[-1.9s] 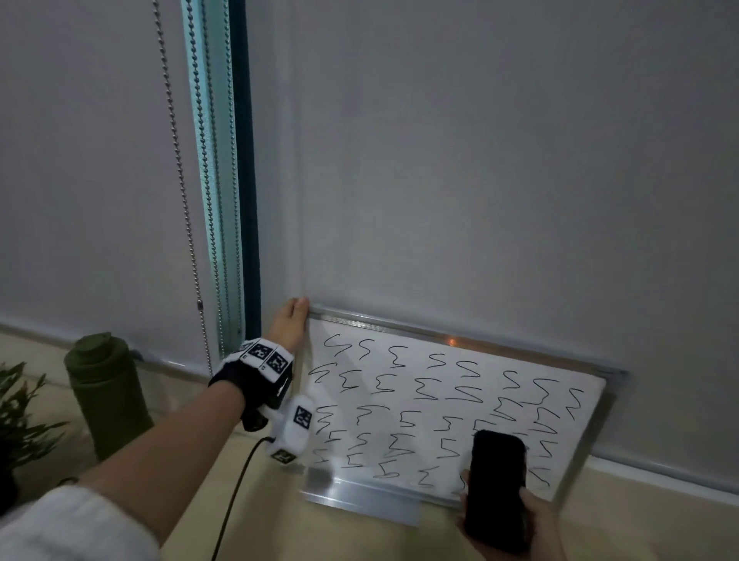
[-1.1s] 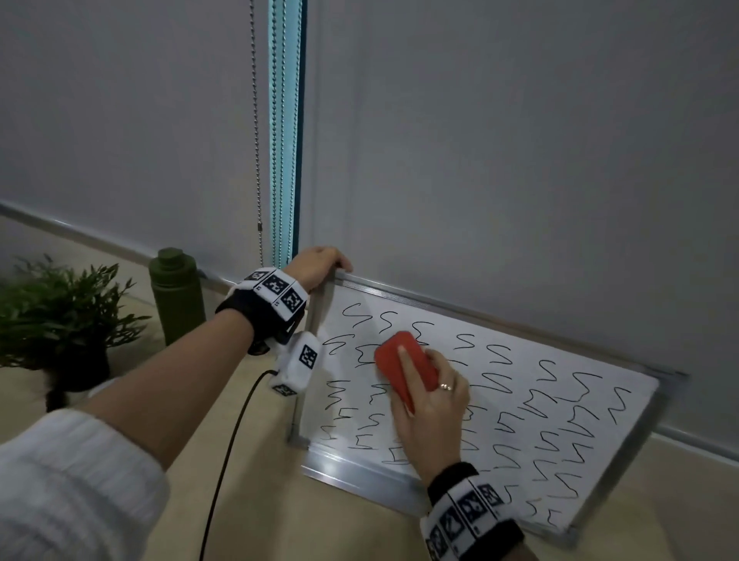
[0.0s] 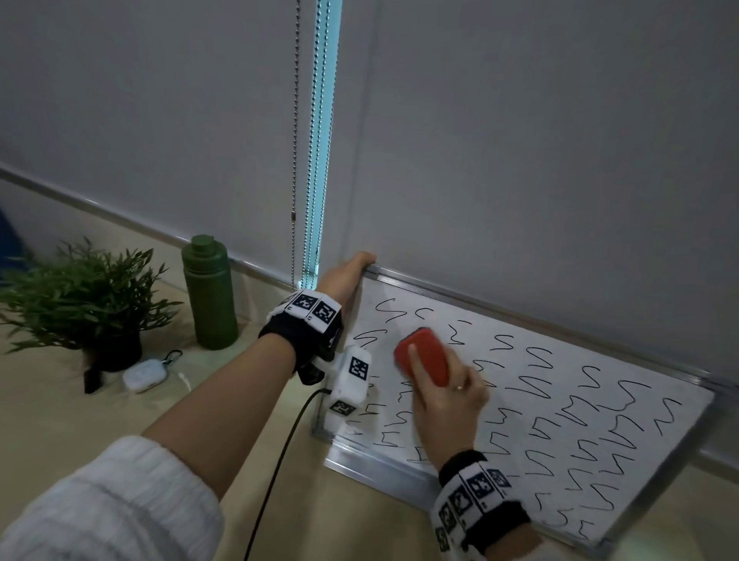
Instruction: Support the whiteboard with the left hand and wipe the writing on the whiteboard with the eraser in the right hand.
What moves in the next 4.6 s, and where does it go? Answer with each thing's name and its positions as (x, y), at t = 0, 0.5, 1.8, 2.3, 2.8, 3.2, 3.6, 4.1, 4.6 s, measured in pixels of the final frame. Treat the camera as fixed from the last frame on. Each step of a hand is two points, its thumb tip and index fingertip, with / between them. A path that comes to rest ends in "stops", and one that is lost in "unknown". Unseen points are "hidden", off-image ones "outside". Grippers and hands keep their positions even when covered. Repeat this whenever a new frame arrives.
red whiteboard eraser: (423, 360) (410, 385) (393, 345) (377, 363) (392, 312) (386, 314) (402, 317) (386, 362) (429, 389)
right hand: (417, 388)/(415, 345) (421, 414)/(396, 377) (400, 379)/(381, 333) (391, 395)/(362, 361) (390, 352)/(378, 307) (387, 355)/(371, 309) (399, 352)/(389, 313) (395, 399)/(370, 355) (439, 425)/(413, 385)

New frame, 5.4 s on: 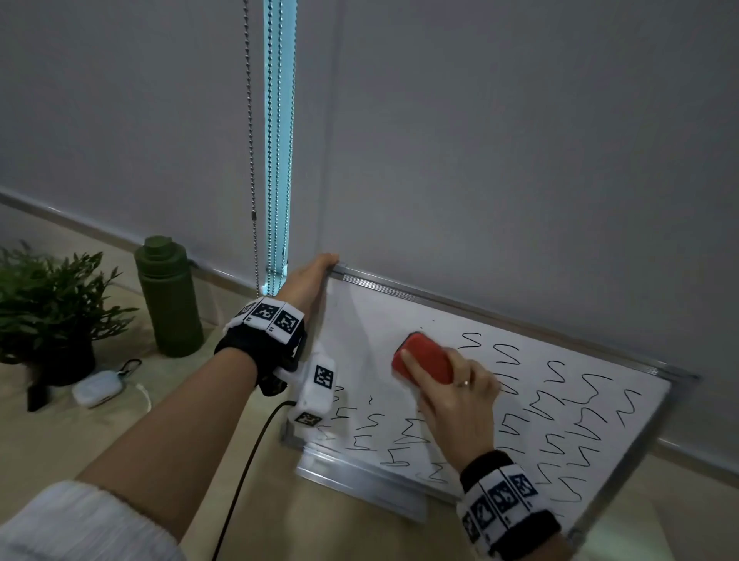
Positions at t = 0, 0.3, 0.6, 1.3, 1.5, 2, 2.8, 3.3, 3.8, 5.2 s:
red whiteboard eraser: (424, 361) (394, 367) (384, 380) (363, 360) (338, 407) (337, 421) (343, 392) (331, 413) (379, 384) (330, 440)
right hand: (419, 388)/(410, 348) (398, 394)/(382, 354) (384, 417)/(371, 369) (369, 396)/(345, 356) (355, 447)/(321, 410) (355, 466)/(324, 434) (356, 445)/(324, 396) (333, 465)/(311, 424) (389, 429)/(364, 378) (323, 481)/(314, 471)

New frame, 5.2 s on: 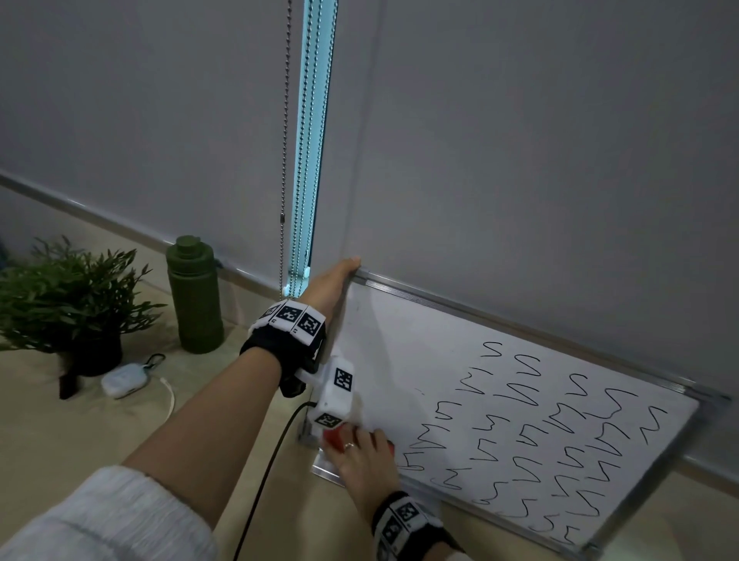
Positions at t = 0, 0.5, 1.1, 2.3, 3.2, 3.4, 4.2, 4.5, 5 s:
red whiteboard eraser: (346, 441) (395, 425) (395, 465) (414, 432) (412, 416) (453, 379) (427, 432) (479, 377) (454, 380)
left hand: (366, 255)/(363, 274) (365, 260)/(369, 278) (367, 258)/(370, 277) (366, 259)/(367, 277) (357, 263)/(365, 280) stops
right hand: (339, 481)/(331, 470) (399, 481)/(375, 430) (402, 486)/(381, 472) (425, 496)/(396, 437) (426, 461)/(394, 414) (442, 410)/(439, 365) (412, 481)/(431, 392) (431, 382)/(490, 345) (413, 397)/(452, 351)

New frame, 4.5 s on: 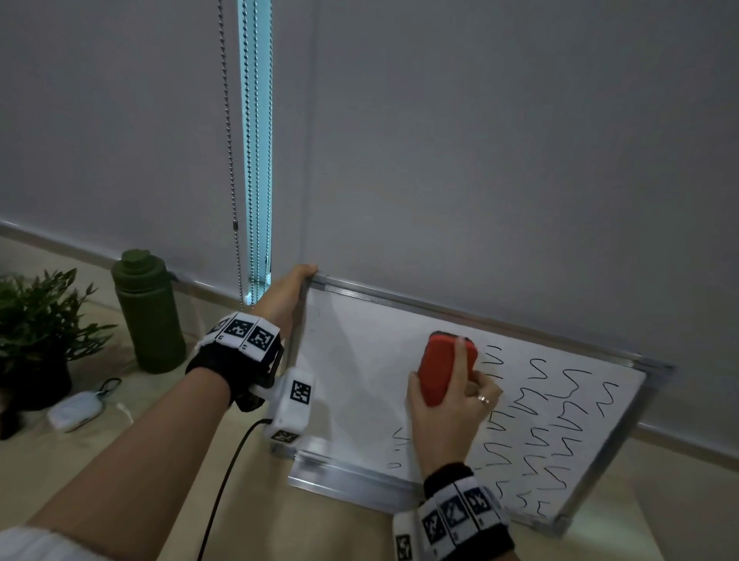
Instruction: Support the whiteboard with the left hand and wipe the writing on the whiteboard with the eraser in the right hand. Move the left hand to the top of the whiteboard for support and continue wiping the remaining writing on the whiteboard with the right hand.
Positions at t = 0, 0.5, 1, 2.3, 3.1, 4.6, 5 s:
red whiteboard eraser: (446, 368) (422, 373) (400, 353) (376, 453) (417, 397) (463, 347) (436, 345)
small metal-framed whiteboard: (456, 399) (455, 398) (454, 393) (453, 391) (451, 389) (455, 394) (430, 398)
left hand: (315, 266)/(322, 282) (314, 267)/(322, 282) (318, 263)/(326, 280) (318, 260)/(321, 280) (313, 263)/(312, 280) (312, 264)/(320, 280) (297, 251)/(295, 276)
right hand: (401, 378)/(453, 336) (383, 395)/(418, 346) (394, 378)/(417, 327) (391, 492)/(391, 442) (438, 412)/(425, 374) (463, 370)/(476, 322) (436, 377)/(454, 324)

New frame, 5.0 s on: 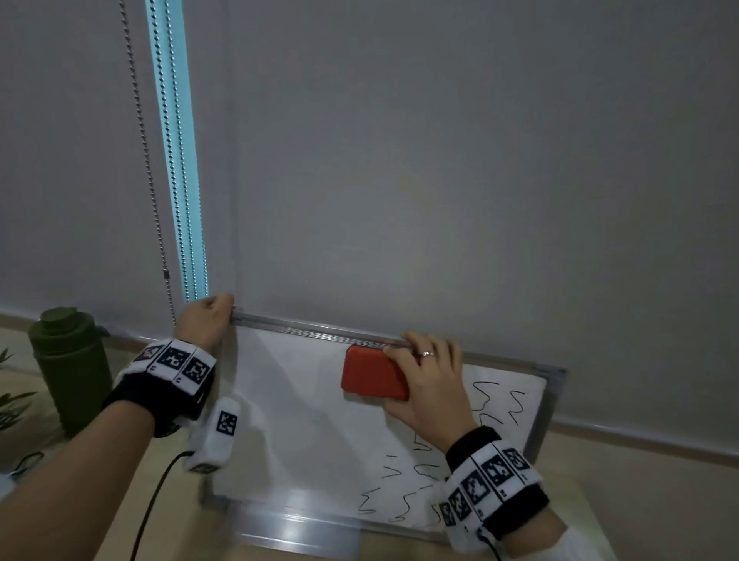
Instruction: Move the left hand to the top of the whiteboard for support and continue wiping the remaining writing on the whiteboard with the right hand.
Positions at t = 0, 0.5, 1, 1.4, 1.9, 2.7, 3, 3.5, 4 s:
red whiteboard eraser: (376, 372) (369, 388) (382, 391) (386, 393) (361, 450) (355, 454) (331, 504) (333, 503) (393, 382)
left hand: (232, 294)/(232, 320) (352, 322)/(334, 339) (344, 323)/(330, 344) (346, 324)/(334, 343) (343, 327)/(333, 349) (345, 316)/(330, 337) stops
right hand: (380, 404)/(390, 351) (374, 424)/(386, 372) (386, 413)/(405, 373) (389, 418)/(405, 378) (364, 472)/(375, 430) (350, 487)/(374, 445) outside/(344, 498) (349, 530)/(346, 482) (405, 402)/(419, 368)

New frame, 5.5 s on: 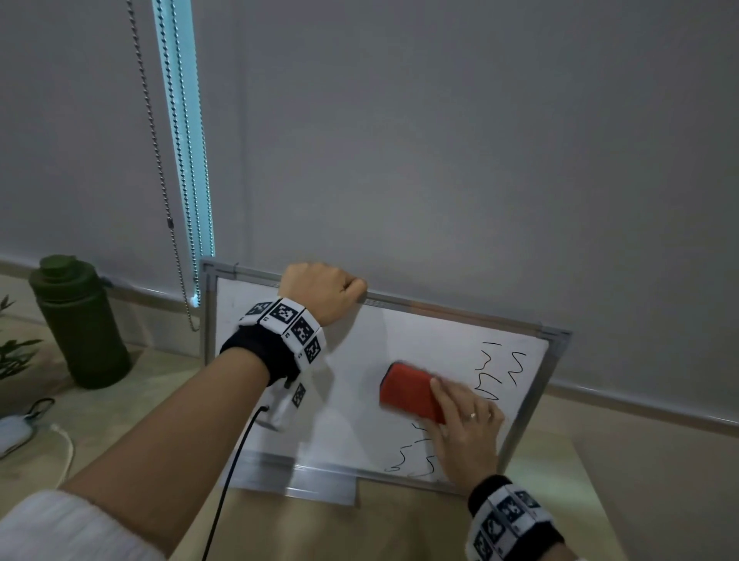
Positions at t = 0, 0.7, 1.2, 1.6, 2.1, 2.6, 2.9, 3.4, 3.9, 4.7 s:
red whiteboard eraser: (415, 392) (393, 441) (400, 450) (400, 444) (399, 433) (409, 472) (385, 426) (446, 345) (460, 343) (472, 350)
small metal-framed whiteboard: (368, 374) (377, 374) (368, 371) (366, 368) (366, 369) (368, 365) (364, 361) (362, 360) (362, 360) (363, 370)
right hand: (423, 410)/(436, 379) (409, 455)/(406, 421) (416, 481)/(416, 438) (414, 464)/(423, 431) (399, 457)/(422, 426) (437, 497)/(425, 462) (394, 457)/(404, 416) (448, 369)/(469, 333) (472, 359)/(491, 325) (494, 367)/(497, 333)

